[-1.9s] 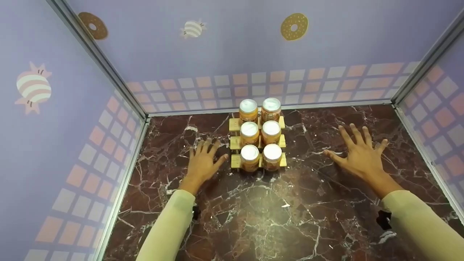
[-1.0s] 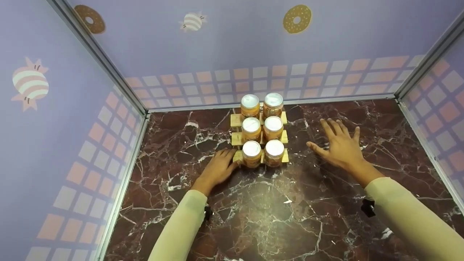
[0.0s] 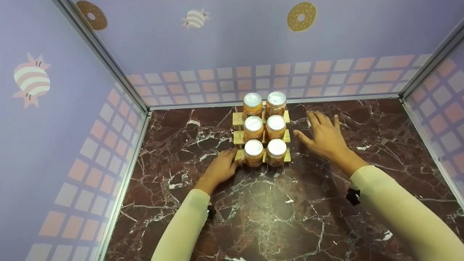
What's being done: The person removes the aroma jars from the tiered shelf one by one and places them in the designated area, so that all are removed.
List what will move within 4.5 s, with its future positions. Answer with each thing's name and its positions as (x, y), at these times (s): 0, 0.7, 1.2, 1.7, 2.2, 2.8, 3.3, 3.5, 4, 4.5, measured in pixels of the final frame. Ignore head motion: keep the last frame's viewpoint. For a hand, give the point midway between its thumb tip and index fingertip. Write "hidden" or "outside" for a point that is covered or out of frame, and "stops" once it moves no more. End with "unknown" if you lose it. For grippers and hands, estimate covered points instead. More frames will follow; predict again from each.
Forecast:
orange aroma jar with white lid: (276, 152) (276, 152) (276, 152) (276, 152) (276, 152) (276, 152) (276, 152) (276, 152) (281, 153) (293, 153)
right hand: (298, 118) (292, 110) (290, 112) (290, 117) (286, 128) (280, 143) (274, 149) (274, 149) (278, 150) (291, 150)

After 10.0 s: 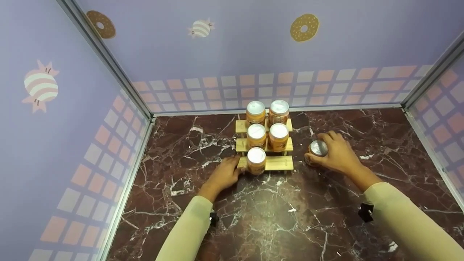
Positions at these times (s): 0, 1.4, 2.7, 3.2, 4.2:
orange aroma jar with white lid: (256, 160) (256, 160) (256, 160) (256, 159) (280, 165)
right hand: (309, 144) (277, 158) (255, 157) (254, 156) (277, 161)

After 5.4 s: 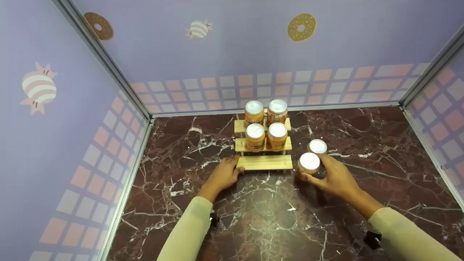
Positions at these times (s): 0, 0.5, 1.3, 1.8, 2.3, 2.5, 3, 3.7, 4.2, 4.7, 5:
orange aroma jar with white lid: (308, 165) (321, 166) (337, 160) (338, 154) (336, 151) stops
right hand: (306, 162) (318, 163) (335, 157) (336, 150) stops

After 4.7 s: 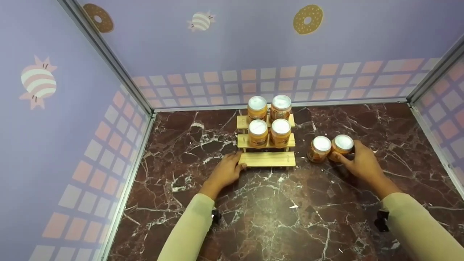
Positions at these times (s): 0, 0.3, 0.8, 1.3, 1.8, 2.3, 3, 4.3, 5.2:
right hand: (339, 146) (340, 146) (340, 146) (340, 146) (340, 143) (340, 137) (323, 132) (281, 131) (278, 129)

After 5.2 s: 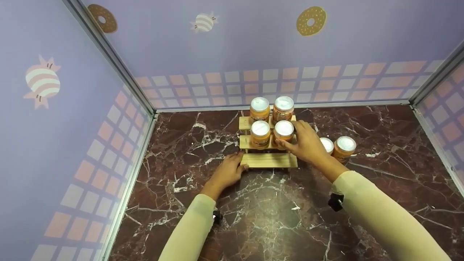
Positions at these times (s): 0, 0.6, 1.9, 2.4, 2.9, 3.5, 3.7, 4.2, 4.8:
orange aroma jar with white lid: (283, 133) (291, 135) (306, 146) (312, 152) (317, 157) (321, 163) (322, 163) (325, 167) (326, 168)
right hand: (280, 130) (289, 132) (304, 143) (311, 149) (314, 153) (319, 158) (320, 159) (323, 163) (324, 164)

